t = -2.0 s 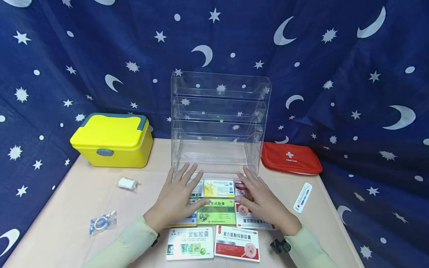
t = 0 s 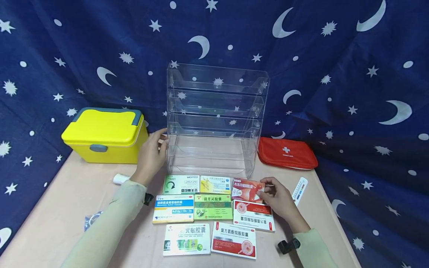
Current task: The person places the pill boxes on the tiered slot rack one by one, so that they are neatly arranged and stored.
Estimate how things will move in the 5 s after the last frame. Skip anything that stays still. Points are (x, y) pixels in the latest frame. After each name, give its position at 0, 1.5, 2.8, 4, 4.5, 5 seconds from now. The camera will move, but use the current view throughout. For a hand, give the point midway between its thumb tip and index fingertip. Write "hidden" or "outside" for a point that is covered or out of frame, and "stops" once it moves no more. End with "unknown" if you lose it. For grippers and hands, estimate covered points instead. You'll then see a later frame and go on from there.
red-orange pill box: (247, 191) (189, 73) stops
red and white pill box: (253, 216) (253, 216) (253, 216) (254, 203) (255, 206) (261, 178)
right hand: (265, 188) (207, 62) (263, 182) (274, 203) (276, 209) (288, 180)

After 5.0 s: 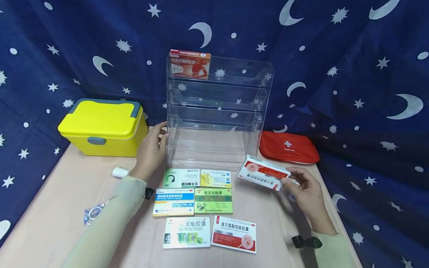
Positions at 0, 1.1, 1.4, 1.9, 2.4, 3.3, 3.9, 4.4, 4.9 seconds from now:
red and white pill box: (263, 173) (242, 54) (243, 50) (245, 63) (245, 66) stops
right hand: (291, 175) (270, 45) (271, 42) (271, 49) (270, 54) (251, 140) (233, 177) (234, 180) (234, 176)

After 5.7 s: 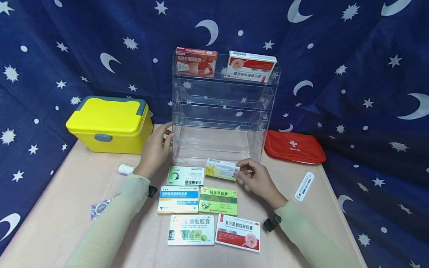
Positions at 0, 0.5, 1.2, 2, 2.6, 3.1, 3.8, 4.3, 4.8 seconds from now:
yellow and white pill box: (222, 170) (211, 95) (194, 89) stops
lime green pill box: (219, 201) (219, 201) (219, 201) (219, 201) (219, 201) (220, 201) (226, 190) stops
right hand: (240, 170) (232, 93) (212, 82) (227, 127) (239, 196) (235, 199) (243, 188) (245, 195) (247, 190)

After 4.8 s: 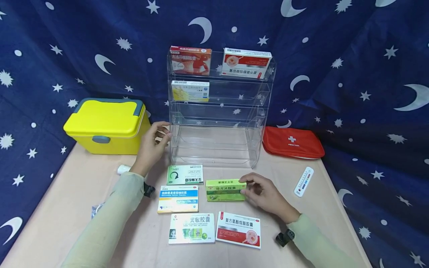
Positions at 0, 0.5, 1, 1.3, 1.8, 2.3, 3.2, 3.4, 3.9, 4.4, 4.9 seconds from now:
lime green pill box: (226, 191) (244, 102) (240, 82) (238, 84) (241, 87) (240, 90) stops
red and white pill box: (239, 230) (239, 230) (239, 230) (239, 230) (239, 230) (239, 230) (239, 230) (239, 230) (239, 229) (237, 211) (238, 210)
right hand: (246, 187) (266, 96) (260, 70) (257, 72) (262, 77) (259, 86) (226, 194) (237, 204) (253, 224) (251, 208) (253, 210)

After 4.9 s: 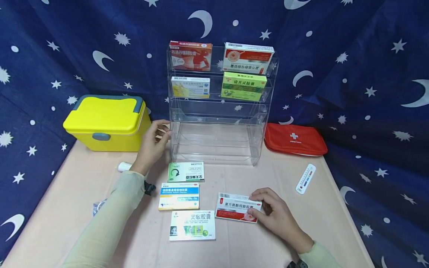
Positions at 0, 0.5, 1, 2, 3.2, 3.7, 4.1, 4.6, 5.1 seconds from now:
red and white pill box: (239, 208) (240, 214) (228, 148) (193, 109) stops
right hand: (254, 208) (256, 211) (245, 149) (208, 103) (216, 198) (212, 221) (212, 217) (214, 218) (213, 224)

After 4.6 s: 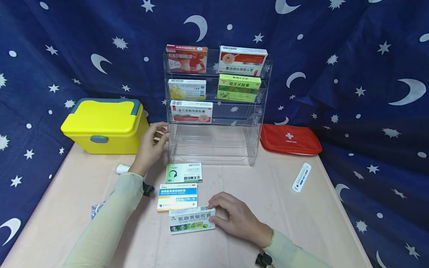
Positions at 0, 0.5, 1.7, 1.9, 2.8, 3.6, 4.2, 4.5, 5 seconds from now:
white pill box with green pictures: (192, 220) (191, 222) (236, 103) (234, 107) (237, 110) (239, 112) stops
blue, white and orange pill box: (177, 197) (177, 197) (177, 197) (177, 197) (177, 197) (177, 197) (180, 202) (181, 206) (180, 207)
right hand: (212, 217) (211, 223) (253, 95) (250, 98) (255, 104) (216, 162) (196, 199) (197, 196) (196, 200)

